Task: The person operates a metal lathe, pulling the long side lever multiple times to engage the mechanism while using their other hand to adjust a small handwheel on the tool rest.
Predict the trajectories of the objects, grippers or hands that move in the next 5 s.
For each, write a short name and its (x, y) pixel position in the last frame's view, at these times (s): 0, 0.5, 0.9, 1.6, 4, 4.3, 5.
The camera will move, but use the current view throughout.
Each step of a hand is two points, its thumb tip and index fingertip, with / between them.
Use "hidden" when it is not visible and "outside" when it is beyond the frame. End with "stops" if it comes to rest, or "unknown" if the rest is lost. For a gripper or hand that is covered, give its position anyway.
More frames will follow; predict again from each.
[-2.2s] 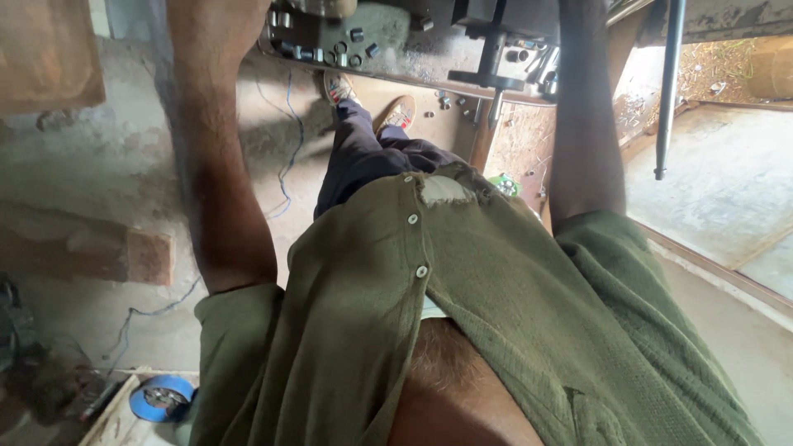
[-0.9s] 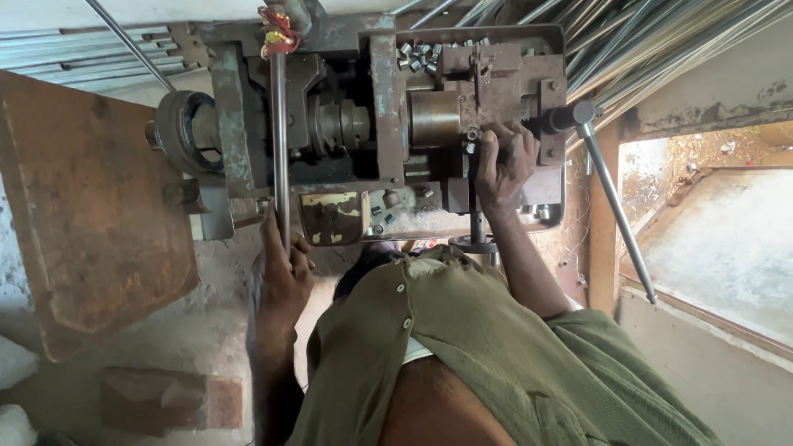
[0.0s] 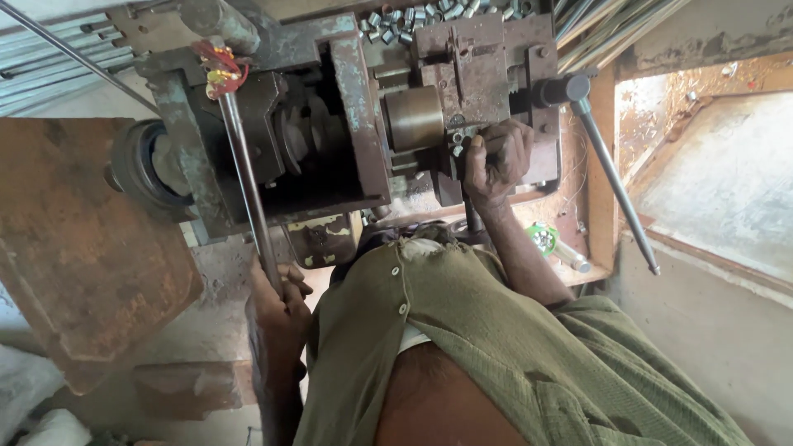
long steel lever with red rag: (247, 186) (251, 183) (255, 175) (243, 174) (212, 183) (218, 187) (221, 195)
left hand: (283, 279)/(265, 244) (287, 280)/(267, 240) (296, 285)/(267, 234) (278, 264)/(253, 220) (244, 258)/(215, 209) (245, 254)/(221, 203) (247, 251)/(221, 206)
right hand: (480, 136)/(486, 147) (489, 138)/(494, 144) (491, 133)/(495, 144) (470, 109)/(476, 115) unknown

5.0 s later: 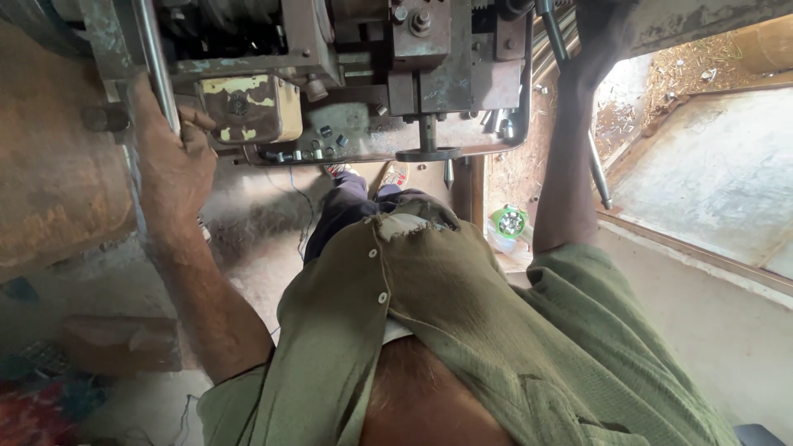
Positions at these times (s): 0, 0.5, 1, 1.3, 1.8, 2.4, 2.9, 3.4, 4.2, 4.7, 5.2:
long steel lever with red rag: (151, 50) (163, 47) (166, 22) (166, 17) (195, 25) (185, 49) (191, 41) (182, 37) (181, 50) (198, 85) (164, 103)
small metal handwheel: (428, 154) (428, 154) (428, 154) (428, 154) (428, 154) (428, 154) (428, 154) (428, 154) (428, 154) (449, 155) (432, 178)
left hand: (187, 129)/(151, 63) (196, 136)/(160, 72) (205, 133)/(172, 77) (207, 134)/(172, 75) (221, 125)/(188, 55) (216, 132)/(175, 62) (217, 129)/(185, 64) (215, 145)/(190, 101) (256, 145)/(203, 98) (253, 247)/(258, 225) (152, 256)/(159, 241)
right hand: (637, 6)/outside outside/(578, 7) outside/(557, 14) outside/(558, 17) (604, 29)/(567, 36) (605, 13)/(580, 17) (609, 46)/(606, 43) (563, 19)/(574, 12) (491, 128)/(523, 112) (445, 161)/(444, 163) (416, 186)/(426, 191)

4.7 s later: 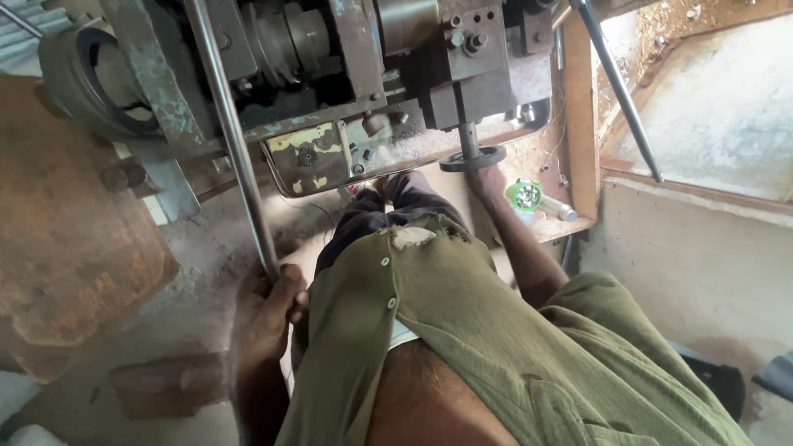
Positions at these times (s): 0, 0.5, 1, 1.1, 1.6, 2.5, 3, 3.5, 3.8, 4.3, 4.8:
long steel lever with red rag: (229, 118) (199, 139) (173, 152) (176, 152) (216, 176) (221, 161) (222, 151) (241, 143) (248, 142) stops
small metal handwheel: (472, 159) (456, 182) (450, 189) (449, 191) (462, 197) (460, 193) (458, 180) (466, 178) stops
left hand: (295, 270)/(295, 247) (203, 289)/(206, 272) (168, 312)/(177, 300) (182, 313)/(183, 298) (254, 302)/(292, 297) (271, 289)/(296, 292) (271, 271)/(288, 279) (289, 244)/(260, 220) (293, 240)/(261, 210) (296, 237)/(271, 211) (294, 241)/(269, 214)
right hand: (462, 158)/(460, 160) (435, 185)/(444, 189) (425, 199)/(432, 194) (426, 199)/(432, 193) (438, 204)/(438, 187) (437, 200)/(440, 185) (435, 197)/(438, 184) (440, 189)/(446, 183) stops

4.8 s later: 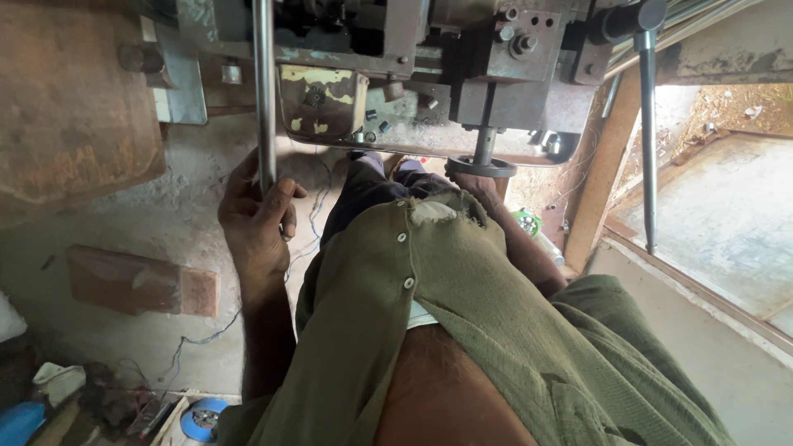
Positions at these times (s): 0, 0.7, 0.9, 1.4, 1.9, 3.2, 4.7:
long steel lever with red rag: (265, 59) (234, 45) (231, 44) (229, 49) (201, 44) (182, 54) (173, 88)
small metal handwheel: (481, 167) (474, 159) (473, 159) (473, 160) (476, 164) (478, 177) (494, 182)
left hand: (289, 181)/(267, 148) (276, 195)/(254, 165) (274, 195)/(252, 168) (242, 196)/(213, 189) (147, 209)/(132, 197) (108, 220)/(121, 208) (151, 278)/(74, 257)
right hand: (448, 171)/(452, 172) (444, 159)/(451, 163) (444, 160)/(452, 163) (445, 166)/(450, 160) (446, 165)/(457, 163) (448, 176)/(456, 179) (442, 189)/(436, 181)

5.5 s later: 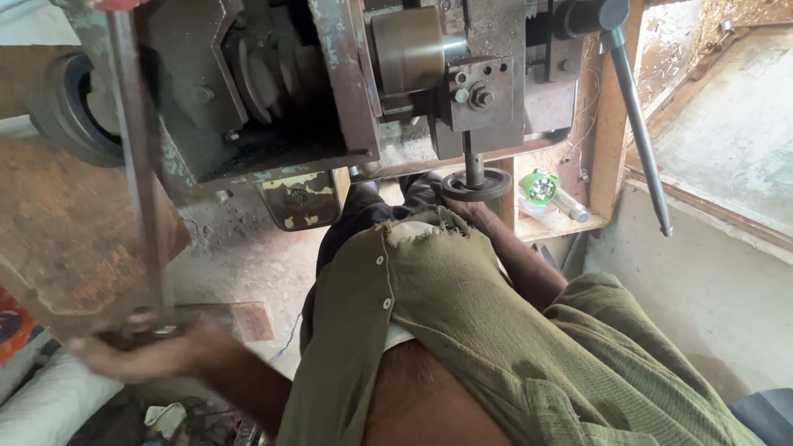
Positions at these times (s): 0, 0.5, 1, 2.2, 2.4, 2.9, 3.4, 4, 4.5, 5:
long steel lever with red rag: (139, 159) (133, 153) (144, 162) (145, 171) (148, 171) (146, 174) (147, 170) (145, 172) (142, 173) (137, 172)
left hand: (109, 333)/(84, 337) (95, 357)/(79, 320) (87, 353)/(93, 319) (90, 351)/(85, 330) (91, 353)/(89, 329) (93, 364)/(86, 333) (92, 353)/(90, 334) (97, 366)/(88, 338) (88, 359)/(78, 340) (85, 363)/(80, 339)
right hand: (432, 187)/(439, 190) (430, 195)/(429, 192) (511, 197)/(506, 200) (495, 207)/(492, 204) (510, 202)/(510, 191) (465, 198)/(462, 194) (509, 200)/(482, 212) (522, 192)/(500, 203) (526, 187)/(508, 194) (526, 184)/(511, 194)

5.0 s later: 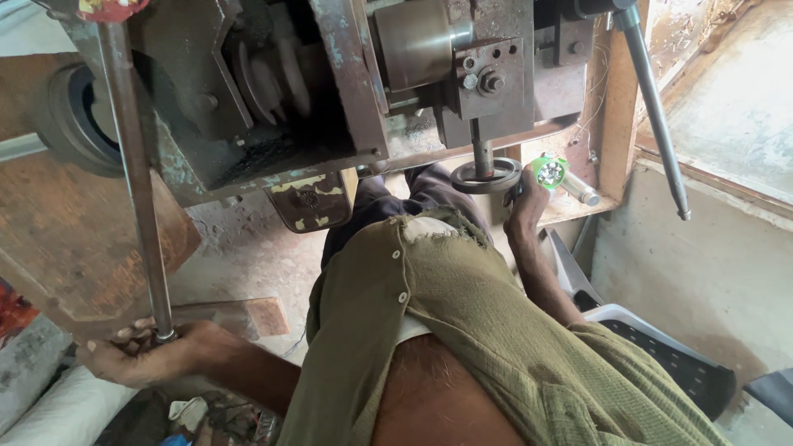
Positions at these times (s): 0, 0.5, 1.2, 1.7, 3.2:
long steel lever with red rag: (135, 167) (59, 246) outside (188, 133) (168, 178)
small metal handwheel: (486, 175) (448, 182) (380, 210) (495, 194) (503, 174)
left hand: (96, 358)/(90, 334) (161, 330)/(124, 325) (140, 287)/(85, 298) (179, 296)/(128, 317) (160, 352)/(129, 341)
right hand: (530, 168)/(515, 179) (431, 198)/(422, 199) (384, 222)/(390, 219) (491, 201)/(493, 196) (559, 172)/(530, 196)

